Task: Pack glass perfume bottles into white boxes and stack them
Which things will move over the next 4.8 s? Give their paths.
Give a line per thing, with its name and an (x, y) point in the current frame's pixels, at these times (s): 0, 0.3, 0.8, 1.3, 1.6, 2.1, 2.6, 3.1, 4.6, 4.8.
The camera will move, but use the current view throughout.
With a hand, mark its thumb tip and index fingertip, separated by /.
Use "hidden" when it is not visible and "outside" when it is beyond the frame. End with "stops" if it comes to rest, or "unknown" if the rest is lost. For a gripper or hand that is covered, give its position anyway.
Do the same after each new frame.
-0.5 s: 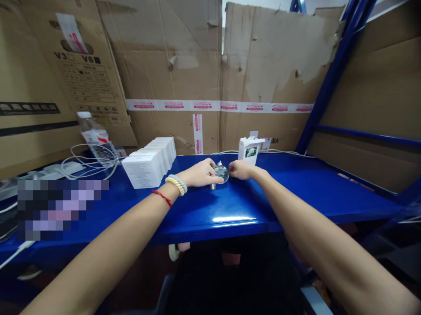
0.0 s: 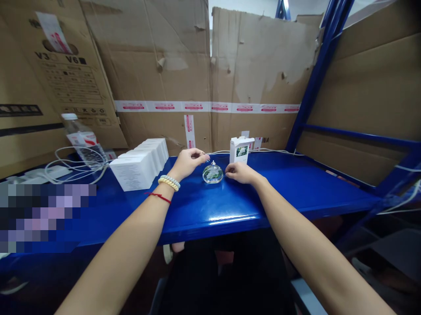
small silver bottle cap: (205, 156) (197, 155) (207, 158) (210, 160) (213, 164) (203, 154) (196, 155) (204, 164) (211, 166) (211, 166)
left hand: (211, 156)/(205, 159) (201, 152)/(200, 151) (208, 162)/(203, 156) (210, 163)/(216, 154) (218, 171)/(221, 160) (202, 158)/(204, 149) (198, 158)/(199, 157) (212, 175)/(208, 167) (219, 177)/(213, 172) (219, 177)/(213, 171)
right hand: (228, 175)/(225, 175) (229, 169)/(223, 169) (228, 180)/(224, 178) (228, 180)/(225, 179) (225, 165)/(224, 163) (228, 171)/(224, 171) (223, 168)/(224, 161) (222, 169)/(222, 164) stops

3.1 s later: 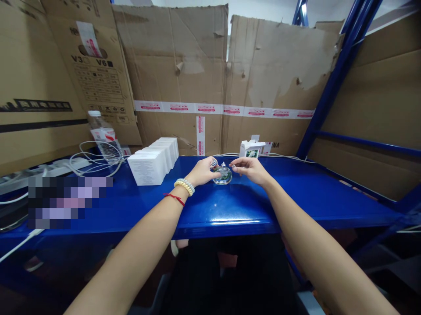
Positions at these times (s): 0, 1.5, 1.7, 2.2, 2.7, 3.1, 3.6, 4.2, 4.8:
small silver bottle cap: (214, 164) (220, 166) (221, 166) (220, 166) hidden hidden hidden hidden (221, 156)
left hand: (221, 175)/(217, 167) (228, 178)/(222, 172) (228, 178)/(223, 171) (228, 178)/(223, 171) (229, 177)/(224, 172) (229, 176)/(223, 173) (229, 176)/(223, 173) (225, 165)/(228, 163) (221, 158)/(227, 151)
right hand: (232, 170)/(231, 166) (230, 166)/(228, 164) (229, 167)/(230, 165) (231, 167)/(229, 164) (230, 170)/(229, 164) (228, 175)/(230, 166) (229, 175)/(231, 165) (239, 156)/(239, 157) (225, 176)/(231, 161)

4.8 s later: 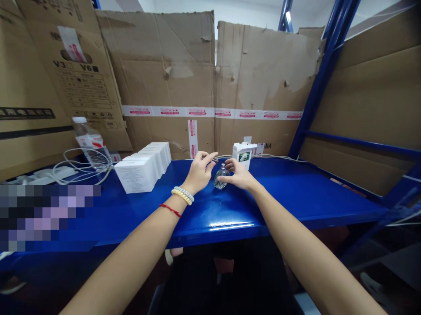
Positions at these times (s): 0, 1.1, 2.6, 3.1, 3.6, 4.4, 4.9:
small silver bottle cap: (212, 160) (220, 165) (221, 166) stops
left hand: (212, 162)/(218, 155) (216, 172)/(224, 164) (222, 165)/(227, 163) (224, 164)/(228, 162) (224, 166)/(228, 163) (223, 165)/(228, 163) (222, 166)/(227, 160)

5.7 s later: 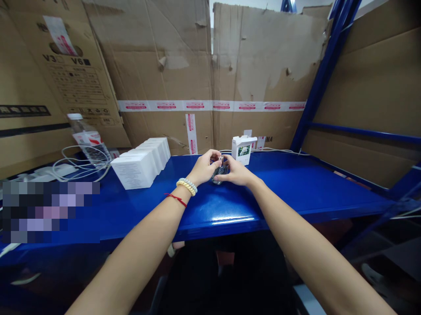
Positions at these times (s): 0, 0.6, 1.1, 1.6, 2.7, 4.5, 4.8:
round glass perfume bottle: (220, 173) (219, 174) (220, 172) (213, 168) (200, 163) (217, 167) (224, 166)
white perfume box with green picture: (243, 151) (243, 151) (243, 151) (243, 151) (232, 158) (201, 175) (203, 169)
small silver bottle cap: (220, 159) (220, 159) (219, 159) (214, 158) (202, 154) (221, 156) (233, 155)
left hand: (220, 162)/(221, 157) (219, 164)/(220, 155) (220, 175)/(216, 171) (216, 171)/(211, 167) (205, 171)/(200, 165) (196, 165)/(212, 158) (197, 164)/(206, 155)
right hand: (214, 180)/(217, 158) (225, 171)/(221, 156) (249, 150)/(242, 156) (231, 158)/(253, 148) (223, 166)/(237, 148) (217, 173)/(216, 163) (230, 168)/(230, 161)

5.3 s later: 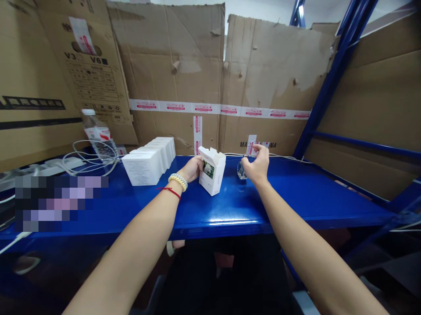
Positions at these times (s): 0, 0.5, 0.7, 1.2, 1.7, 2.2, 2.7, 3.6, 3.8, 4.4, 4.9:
round glass perfume bottle: (242, 171) (242, 171) (242, 171) (242, 171) (242, 171) (242, 171) (242, 171) (245, 172) (251, 156) (238, 162) hidden
white perfume box with green picture: (211, 171) (218, 174) (216, 171) (216, 165) (213, 167) (211, 165) (210, 166) (211, 170) (216, 177) (223, 182) (224, 184)
small silver bottle cap: hidden hidden hidden hidden hidden hidden (244, 160) (245, 161) (257, 153) hidden hidden
left hand: (202, 169)/(209, 163) (222, 163)/(223, 164) (223, 160)/(220, 158) (222, 161)/(210, 142) (215, 156)/(209, 152) (216, 159)/(206, 146) (215, 160)/(202, 150) (216, 154)/(213, 157) (227, 165)/(223, 169) (231, 167)/(229, 175) (230, 170)/(225, 173)
right hand: (245, 159)/(250, 148) (226, 173)/(224, 151) (226, 170)/(227, 156) (226, 165)/(226, 160) (225, 172)/(218, 164) (228, 171)/(222, 155) (250, 162)/(248, 151) (239, 172)/(240, 168) (241, 157)/(241, 156) (229, 164)/(235, 158) (229, 168)/(231, 163)

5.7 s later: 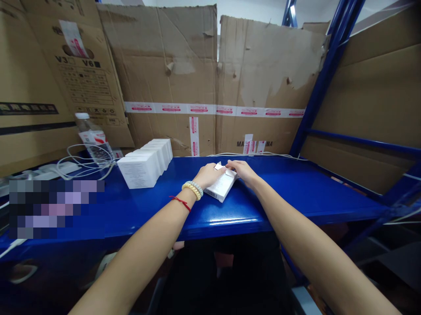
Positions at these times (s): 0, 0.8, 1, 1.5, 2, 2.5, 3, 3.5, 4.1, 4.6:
white perfume box with green picture: (220, 183) (218, 169) (215, 168) (211, 163) (217, 164) (216, 163) (221, 167) stops
left hand: (227, 169)/(220, 172) (216, 157)/(211, 151) (212, 155)/(209, 154) (207, 151)/(203, 151) (216, 161)/(215, 154) (217, 161)/(215, 154) (221, 166)/(219, 158) (222, 168)/(207, 152) (222, 167)/(213, 159) (219, 158)/(210, 154)
right hand: (226, 162)/(226, 168) (231, 157)/(235, 153) (230, 161)/(230, 159) (224, 179)/(221, 168) (229, 181)/(229, 183) (233, 181)/(231, 183) (231, 181)/(227, 183) (235, 161)/(235, 154) (233, 163)/(230, 151) (232, 159)/(234, 154)

